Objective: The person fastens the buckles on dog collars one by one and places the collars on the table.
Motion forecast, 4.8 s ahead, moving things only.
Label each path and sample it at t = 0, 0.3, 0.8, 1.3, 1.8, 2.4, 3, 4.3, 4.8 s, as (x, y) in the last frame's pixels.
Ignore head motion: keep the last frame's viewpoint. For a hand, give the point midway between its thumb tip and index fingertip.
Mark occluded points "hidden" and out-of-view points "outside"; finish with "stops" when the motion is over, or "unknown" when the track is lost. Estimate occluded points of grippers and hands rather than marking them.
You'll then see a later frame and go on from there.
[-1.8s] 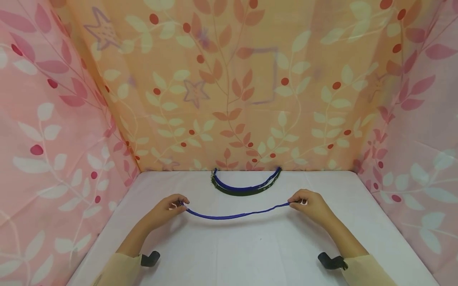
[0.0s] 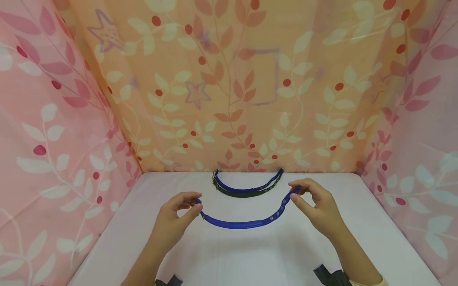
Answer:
blue dog collar with metal buckle: (244, 225) (249, 240) (252, 241) (253, 249) (256, 258) (251, 257) (250, 258) (243, 249) (236, 245)
left hand: (201, 202) (204, 200) (206, 206) (218, 212) (234, 225) (238, 234) (240, 234) (228, 221) (220, 214)
right hand: (290, 193) (289, 195) (283, 202) (267, 217) (253, 232) (252, 237) (244, 235) stops

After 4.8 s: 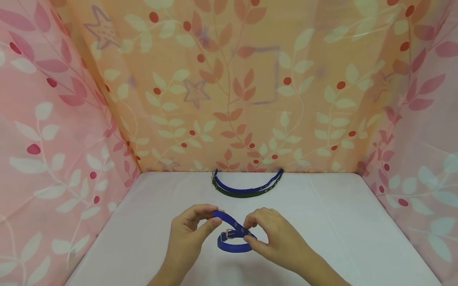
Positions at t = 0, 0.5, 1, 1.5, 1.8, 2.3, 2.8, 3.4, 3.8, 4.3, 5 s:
blue dog collar with metal buckle: (235, 248) (241, 252) (249, 253) (247, 254) (241, 256) (241, 251) (241, 253) (232, 255) (230, 256) (231, 253) (235, 247)
left hand: (218, 216) (219, 215) (240, 231) (242, 232) (241, 228) (240, 226) (243, 230) (236, 224) stops
right hand: (244, 235) (241, 232) (247, 221) (247, 222) (245, 223) (246, 223) (246, 221) (256, 220) (257, 227) (251, 230) (243, 230)

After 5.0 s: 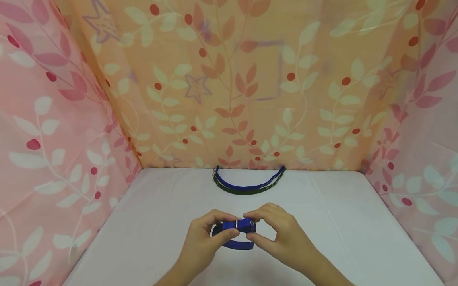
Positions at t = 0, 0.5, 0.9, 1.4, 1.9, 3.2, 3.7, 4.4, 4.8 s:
blue dog collar with metal buckle: (236, 245) (239, 248) (246, 244) (248, 239) (248, 245) (241, 254) (242, 258) (233, 254) (232, 253)
left hand: (236, 226) (239, 230) (231, 222) (226, 216) (239, 227) (240, 229) (241, 228) (236, 225) (235, 226)

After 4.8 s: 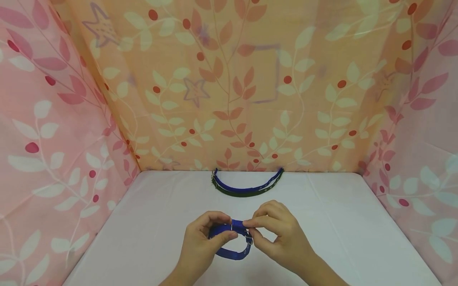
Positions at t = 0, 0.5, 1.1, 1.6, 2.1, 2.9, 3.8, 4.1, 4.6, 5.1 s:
blue dog collar with metal buckle: (229, 254) (229, 255) (230, 255) (232, 256) (233, 253) (240, 250) (243, 213) (242, 217) (244, 213) (243, 204)
left hand: (233, 228) (233, 228) (237, 231) (236, 228) (230, 221) (230, 219) (223, 215) (220, 212) (225, 212) (221, 208)
right hand: (247, 229) (249, 233) (244, 233) (242, 233) (245, 230) (253, 218) (267, 201) (262, 205) (264, 203) (266, 199)

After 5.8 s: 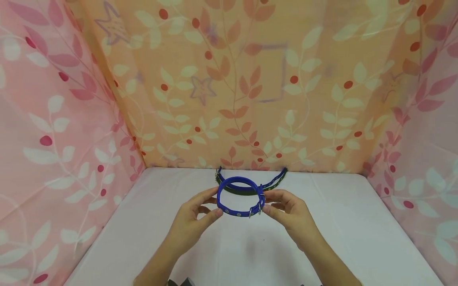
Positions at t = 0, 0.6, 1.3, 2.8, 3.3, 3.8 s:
blue dog collar with metal buckle: (240, 197) (227, 201) (215, 203) (207, 207) stops
left hand: (221, 200) (211, 203) (201, 204) (194, 207) (193, 209) (192, 204)
right hand: (261, 203) (245, 205) (233, 205) (219, 207) (219, 210) (225, 209)

